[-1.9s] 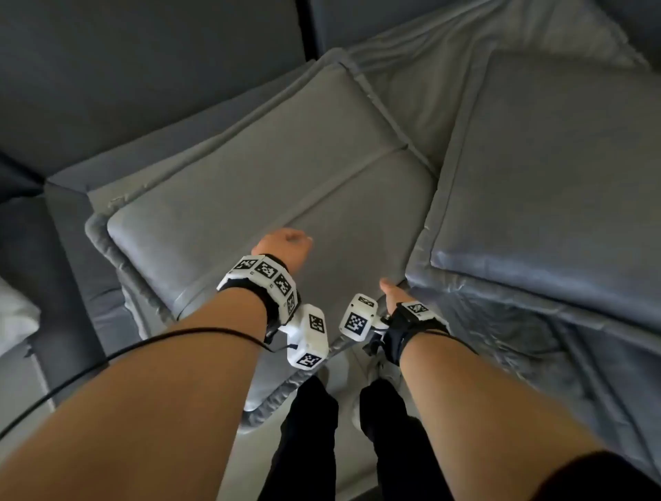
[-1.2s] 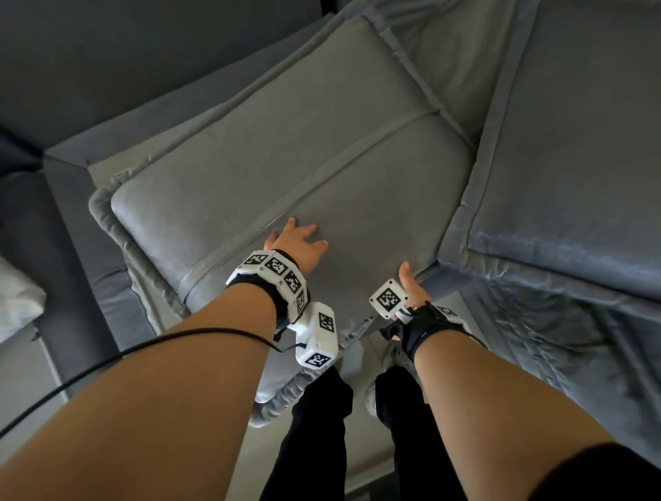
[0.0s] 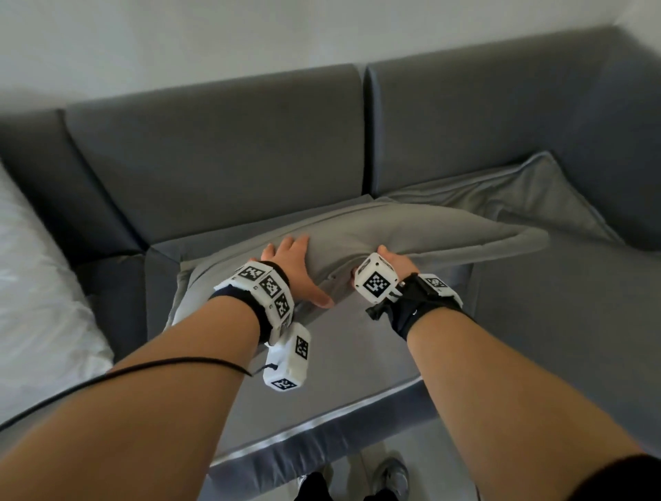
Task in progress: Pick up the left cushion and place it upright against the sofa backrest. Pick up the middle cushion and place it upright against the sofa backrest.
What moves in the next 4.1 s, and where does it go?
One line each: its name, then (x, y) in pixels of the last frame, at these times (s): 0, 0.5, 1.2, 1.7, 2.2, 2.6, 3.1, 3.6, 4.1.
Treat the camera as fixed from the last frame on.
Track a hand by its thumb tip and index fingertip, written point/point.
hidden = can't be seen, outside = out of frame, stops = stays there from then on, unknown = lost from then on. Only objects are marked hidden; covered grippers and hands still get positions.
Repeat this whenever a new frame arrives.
gray flanged cushion: (330, 253) (315, 211) (300, 187) (273, 177) (248, 163) (246, 166) (243, 164) (329, 179) (329, 179)
left hand: (331, 302)/(306, 233) (295, 210)/(277, 171) (274, 155)/(274, 123) (266, 117)/(251, 106) (221, 79)/(209, 72) (233, 96)/(201, 53) (236, 96)/(193, 36) (302, 84)/(280, 34) (434, 120)/(423, 94)
right hand: (377, 248)/(364, 264) (363, 168)/(359, 189) (339, 185)/(339, 124) (297, 122)/(305, 104) (250, 87)/(261, 68) (258, 113)/(253, 45) (260, 107)/(261, 42) (322, 91)/(344, 50) (454, 152)/(474, 149)

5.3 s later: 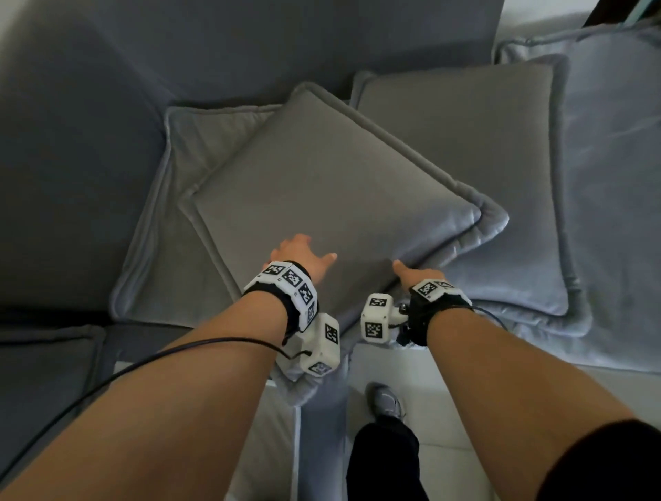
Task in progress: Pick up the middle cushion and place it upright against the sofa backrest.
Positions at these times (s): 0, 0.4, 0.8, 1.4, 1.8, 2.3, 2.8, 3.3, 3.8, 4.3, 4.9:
gray flanged cushion: (330, 207) (331, 206) (325, 201) (323, 202) (278, 187) (219, 146) (218, 127) (212, 131) (225, 124) (232, 155) (195, 154)
left hand: (335, 252)/(305, 241) (333, 255)/(308, 243) (294, 255)/(270, 245) (293, 278)/(267, 257) (210, 245)/(168, 180) outside outside outside outside outside outside
right hand: (398, 261)/(428, 279) (401, 268)/(402, 271) (370, 287)/(378, 276) (342, 296)/(353, 292) (253, 220)/(253, 217) (82, 48)/(60, 65) outside outside (124, 2)/outside (172, 66)/(215, 23) (87, 201)/(168, 107)

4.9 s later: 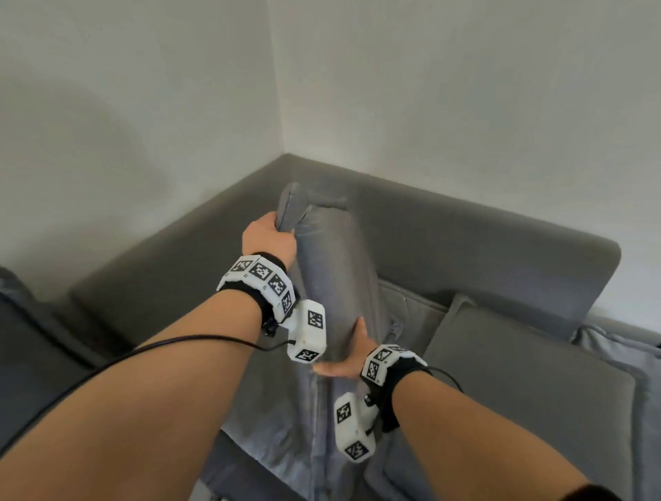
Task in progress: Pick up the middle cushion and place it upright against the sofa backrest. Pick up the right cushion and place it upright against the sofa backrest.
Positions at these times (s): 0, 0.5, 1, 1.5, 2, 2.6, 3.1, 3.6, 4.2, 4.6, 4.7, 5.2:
gray flanged cushion: (330, 310) (307, 326) (312, 319) (306, 309) (246, 286) (192, 263) (184, 258) (181, 259) (178, 261) (181, 270) stops
left hand: (286, 226)/(292, 230) (226, 325)/(239, 327) (214, 350)/(202, 347) (230, 353)/(221, 350) (155, 327)/(146, 335) (105, 303)/(98, 309) (80, 280)/(95, 314) (124, 296)/(92, 308) (115, 298)/(89, 295) (142, 298)/(118, 299) (150, 290)/(130, 291) (253, 254)/(258, 259)
right hand: (311, 368)/(367, 315) (322, 304)/(294, 267) (318, 304)/(297, 279) (294, 293)/(288, 289) (236, 264)/(227, 265) (184, 242)/(175, 240) (192, 281)/(178, 251) (172, 291)/(160, 266) (168, 296)/(160, 268) (187, 297)/(183, 264) (199, 290)/(197, 258) (304, 271)/(319, 248)

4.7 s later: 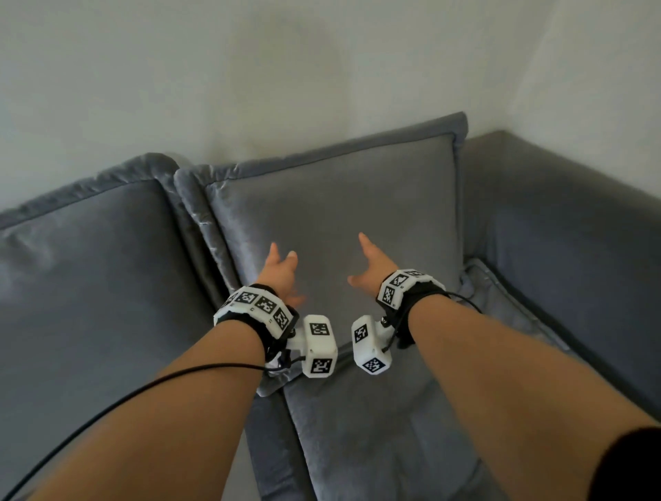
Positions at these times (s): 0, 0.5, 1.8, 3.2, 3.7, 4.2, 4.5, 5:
left hand: (293, 253)/(271, 243) (477, 272)/(471, 280) outside outside outside outside outside outside
right hand: (348, 277)/(360, 232) (556, 340)/(590, 304) unknown

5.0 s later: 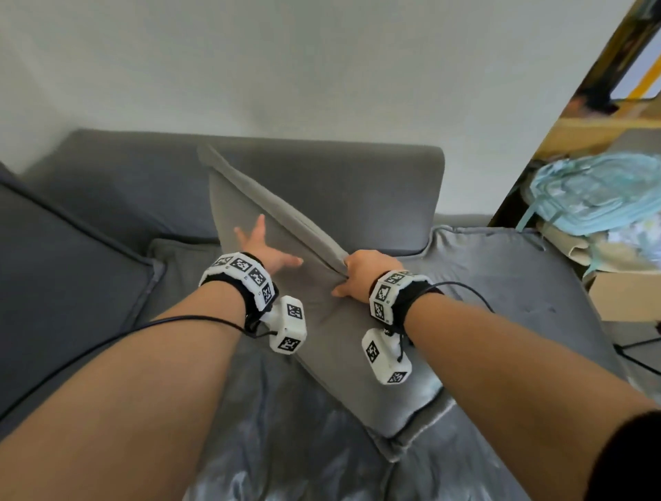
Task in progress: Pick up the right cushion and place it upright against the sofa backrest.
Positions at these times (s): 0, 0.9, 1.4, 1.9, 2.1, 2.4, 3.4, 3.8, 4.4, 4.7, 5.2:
gray flanged cushion: (320, 300) (328, 279) (340, 279) (343, 263) (339, 261) (316, 244) (265, 194) (267, 190) stops
left hand: (301, 262)/(261, 217) (305, 288)/(305, 235) (323, 289)/(317, 235) (325, 260)/(325, 214) (327, 243)/(321, 215) (300, 214)/(291, 193) (246, 169)/(235, 147) (253, 170)/(242, 147) (256, 159)/(245, 135) (255, 158)/(244, 131) (254, 159)/(231, 126)
right hand: (333, 291)/(350, 281) (351, 309)/(358, 251) (366, 300)/(363, 237) (369, 259)/(371, 223) (367, 247)/(371, 223) (339, 216)/(344, 202) (280, 168)/(280, 149) (281, 176)/(286, 145) (281, 165)/(287, 136) (281, 164)/(287, 135) (280, 164)/(280, 121)

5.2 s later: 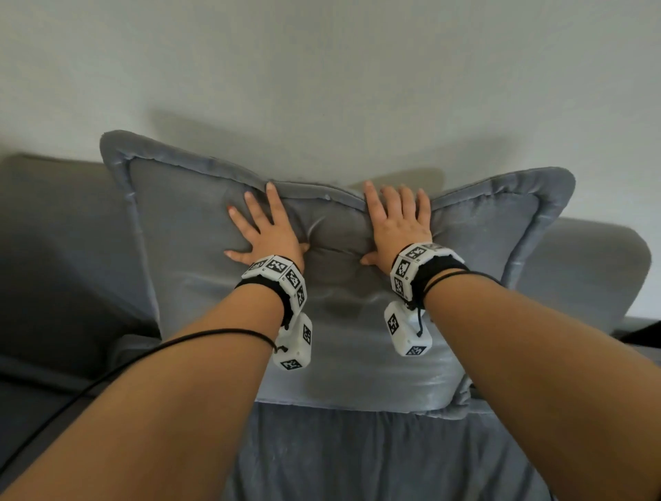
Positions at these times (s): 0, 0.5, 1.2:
left hand: (308, 245)/(270, 184) (315, 285)/(287, 196) (310, 285)/(290, 200)
right hand: (359, 260)/(369, 180) (388, 298)/(366, 206) (394, 291)/(369, 209)

